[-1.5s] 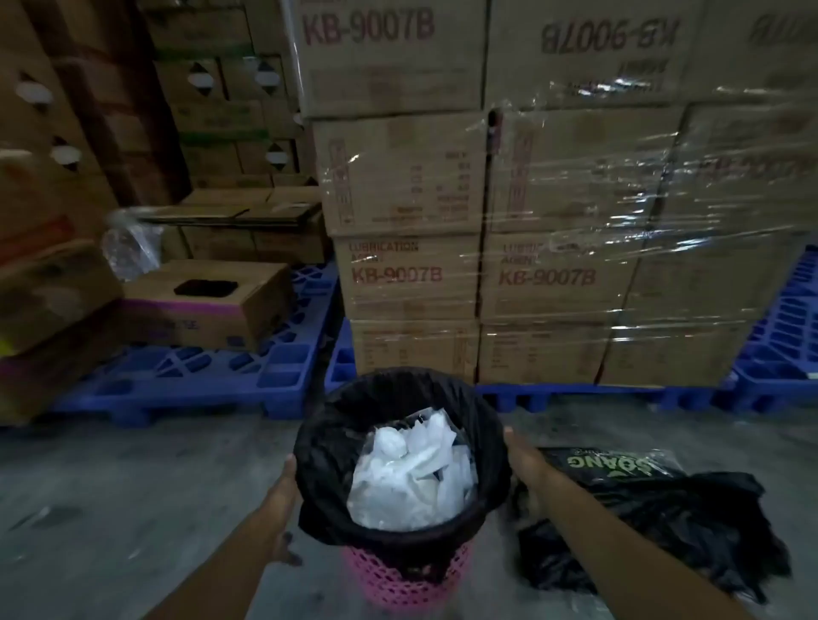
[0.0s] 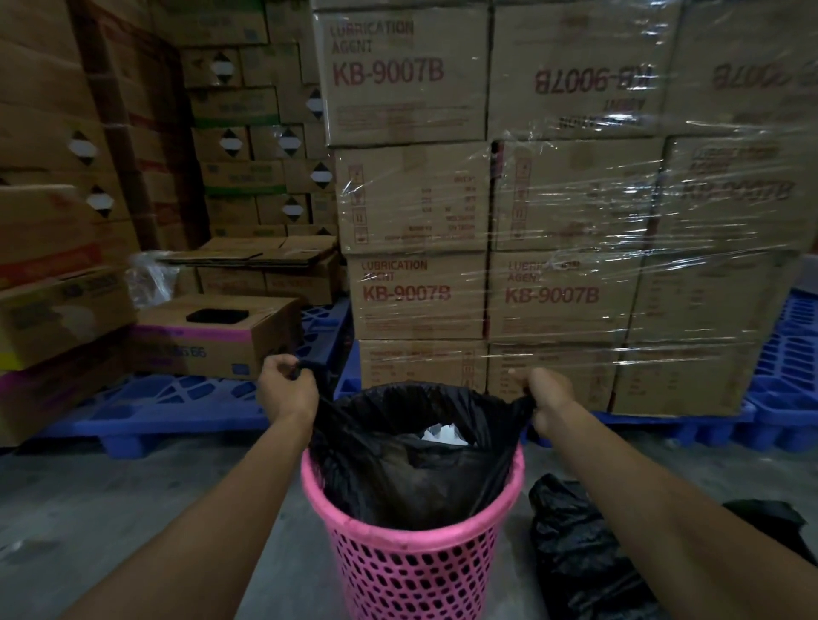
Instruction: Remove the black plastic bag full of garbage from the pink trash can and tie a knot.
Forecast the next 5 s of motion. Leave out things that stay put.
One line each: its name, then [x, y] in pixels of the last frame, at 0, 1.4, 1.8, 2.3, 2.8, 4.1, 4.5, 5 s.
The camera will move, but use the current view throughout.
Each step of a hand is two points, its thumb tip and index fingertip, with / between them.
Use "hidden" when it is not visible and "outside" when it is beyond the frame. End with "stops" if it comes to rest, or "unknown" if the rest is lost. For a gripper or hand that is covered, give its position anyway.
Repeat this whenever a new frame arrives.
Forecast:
left hand: [306, 370]/[298, 367] [373, 296]/[388, 306] [398, 337]/[397, 307] [372, 370]/[372, 360] [388, 373]/[389, 368] [400, 387]/[391, 380] [412, 398]/[416, 383] [396, 383]/[393, 400]
right hand: [506, 378]/[510, 372] [457, 306]/[446, 317] [438, 336]/[433, 347] [432, 393]/[430, 385] [440, 352]/[438, 365] [418, 385]/[421, 391] [428, 370]/[432, 382] [454, 395]/[455, 376]

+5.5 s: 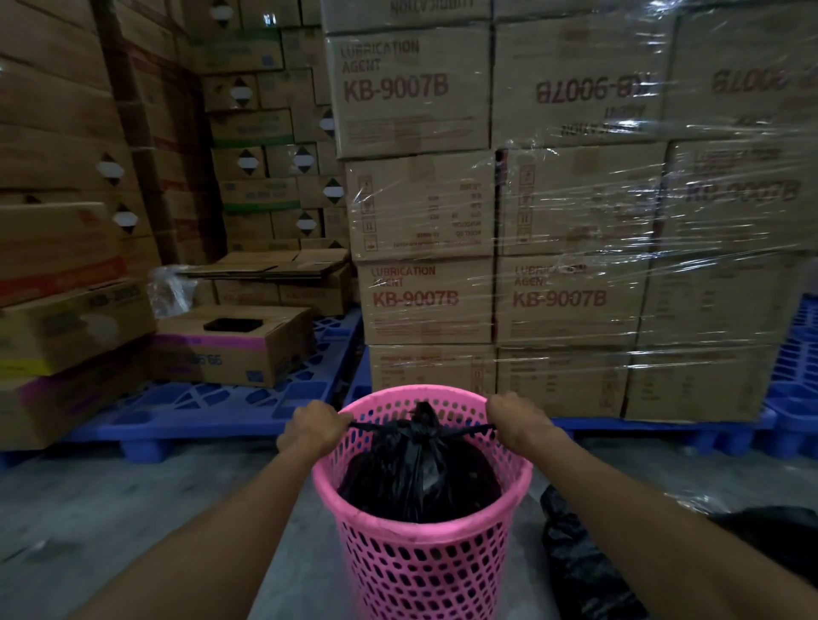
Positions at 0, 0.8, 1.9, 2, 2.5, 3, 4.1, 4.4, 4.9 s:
full black garbage bag: [419, 473] [425, 473] [436, 455] [442, 450] [422, 369] [269, 365] [252, 488] [270, 526] [255, 550]
pink perforated trash can: [422, 524] [422, 524] [422, 524] [430, 535] [428, 529] [430, 514] [433, 506] [441, 504] [441, 506]
left hand: [348, 414]/[337, 436] [429, 343]/[430, 356] [427, 349]/[437, 348] [425, 338]/[437, 336] [390, 230]/[398, 225] [214, 230]/[215, 211] [234, 359]/[234, 358] [289, 414]/[287, 414] [297, 501]/[275, 480]
right hand: [500, 424]/[494, 411] [433, 376]/[424, 380] [434, 476]/[452, 457] [425, 522]/[448, 517] [438, 532]/[447, 516] [437, 534]/[440, 518] [430, 513]/[432, 500] [428, 520]/[434, 501] [385, 505]/[399, 510]

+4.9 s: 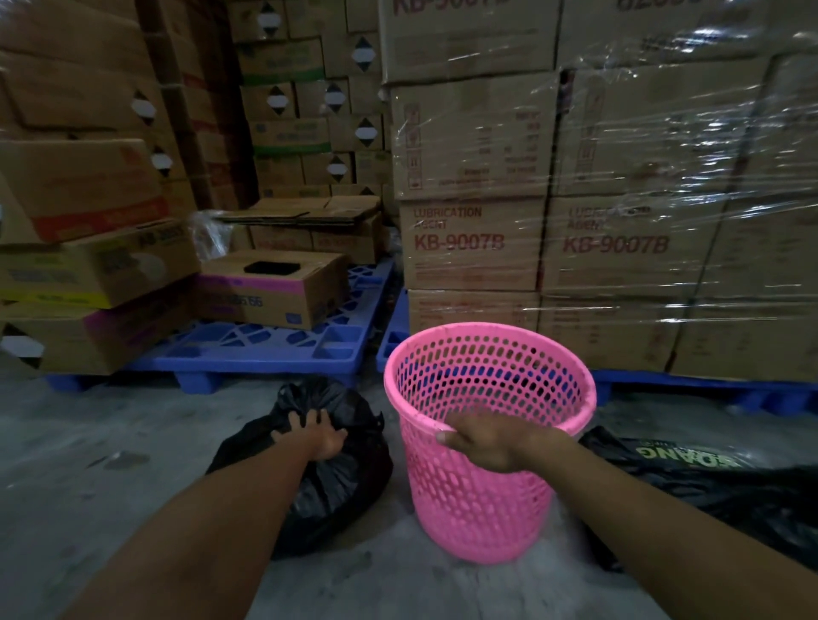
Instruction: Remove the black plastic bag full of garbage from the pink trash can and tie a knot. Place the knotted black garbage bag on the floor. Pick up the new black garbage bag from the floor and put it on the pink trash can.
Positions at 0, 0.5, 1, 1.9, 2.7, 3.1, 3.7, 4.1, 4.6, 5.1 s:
full black garbage bag: [313, 467] [350, 460] stops
new empty black garbage bag: [722, 505] [722, 505] [722, 505] [794, 501] outside outside [625, 312] [619, 328] [578, 340] [609, 378]
left hand: [345, 430]/[322, 411] [398, 377]/[397, 357] [449, 399]/[440, 410] [657, 539]/[589, 483] [719, 377]/[679, 355] [616, 285]/[625, 253] [415, 362]/[420, 318] [477, 328]/[477, 338] [458, 302]/[460, 319] [485, 377]/[470, 383]
right hand: [435, 435]/[446, 441] [454, 427]/[468, 432] [497, 420]/[502, 434] [738, 597]/[697, 516] [765, 399]/[765, 392] [693, 318]/[702, 281] [537, 332]/[537, 311] [550, 318]/[550, 299] [509, 372]/[486, 359] [547, 337]/[562, 293]

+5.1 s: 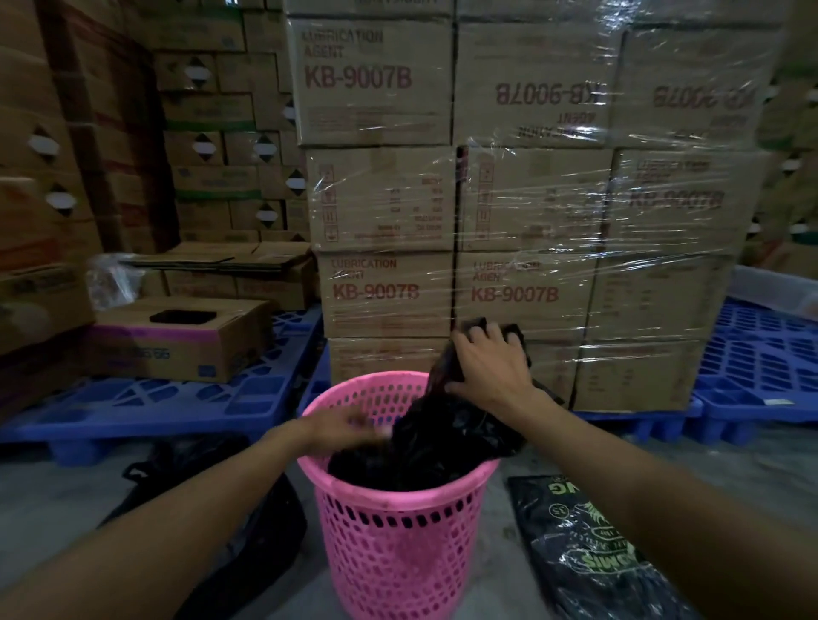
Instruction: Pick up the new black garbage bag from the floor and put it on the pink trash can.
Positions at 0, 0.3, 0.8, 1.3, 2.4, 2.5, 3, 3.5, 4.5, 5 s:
new empty black garbage bag: [441, 432] [444, 430] [423, 412] [417, 411] [392, 414] [394, 415] [395, 414] [400, 414] [411, 461] [408, 461]
left hand: [391, 427]/[378, 434] [390, 470]/[375, 460] [355, 367]/[374, 390] [345, 392]/[313, 401] [260, 346]/[289, 352] [266, 342]/[293, 346] [311, 368]/[302, 368] [330, 445]/[295, 359] [314, 529]/[289, 423] [287, 460]/[290, 441]
right hand: [448, 384]/[461, 342] [474, 353]/[480, 354] [499, 351]/[483, 327] [522, 337]/[526, 349] [491, 393]/[488, 384] [494, 426]/[473, 390] [487, 398]/[462, 346] [483, 377]/[490, 388] [551, 469]/[544, 462] [536, 459]/[528, 456]

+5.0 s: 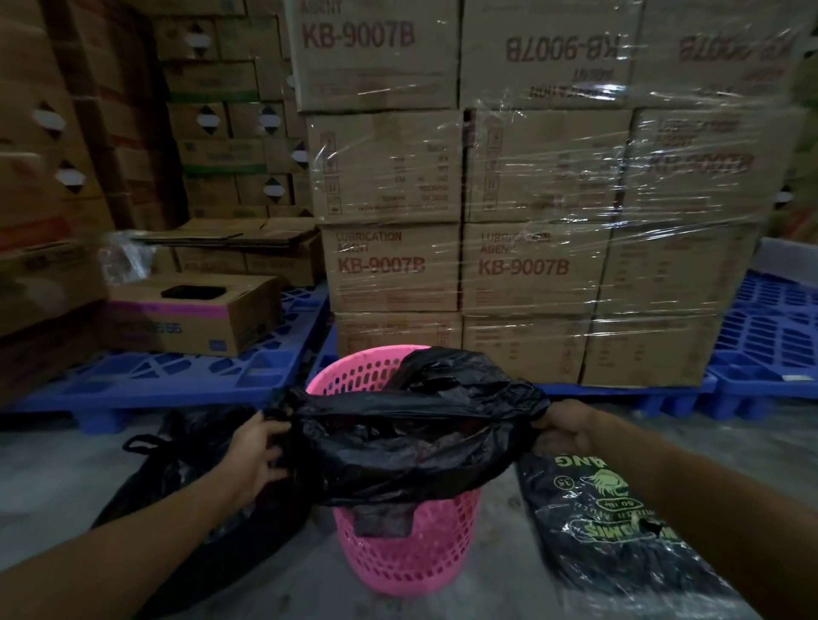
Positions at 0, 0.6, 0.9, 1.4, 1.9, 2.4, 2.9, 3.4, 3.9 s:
left hand: [292, 430]/[294, 412] [277, 400]/[287, 402] [296, 402]/[298, 407] [287, 419]/[287, 410] [324, 383]/[303, 400] [320, 371]/[325, 378] [320, 354]/[323, 360] [321, 364]/[317, 376] [369, 366]/[372, 358]
right hand: [540, 432]/[532, 429] [512, 397]/[497, 398] [504, 400]/[499, 416] [501, 386]/[497, 385] [485, 362]/[499, 382] [482, 358]/[498, 370] [476, 352]/[478, 370] [463, 356]/[476, 364] [471, 355]/[472, 362]

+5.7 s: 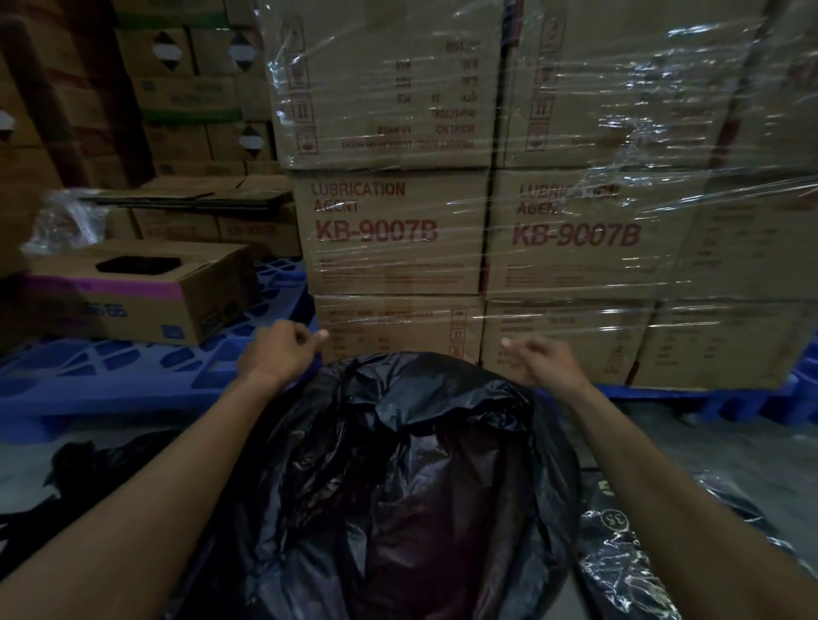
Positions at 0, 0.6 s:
left hand: [329, 326]/[315, 356] [339, 393]/[335, 352]
right hand: [499, 343]/[499, 356] [458, 529]/[453, 495]

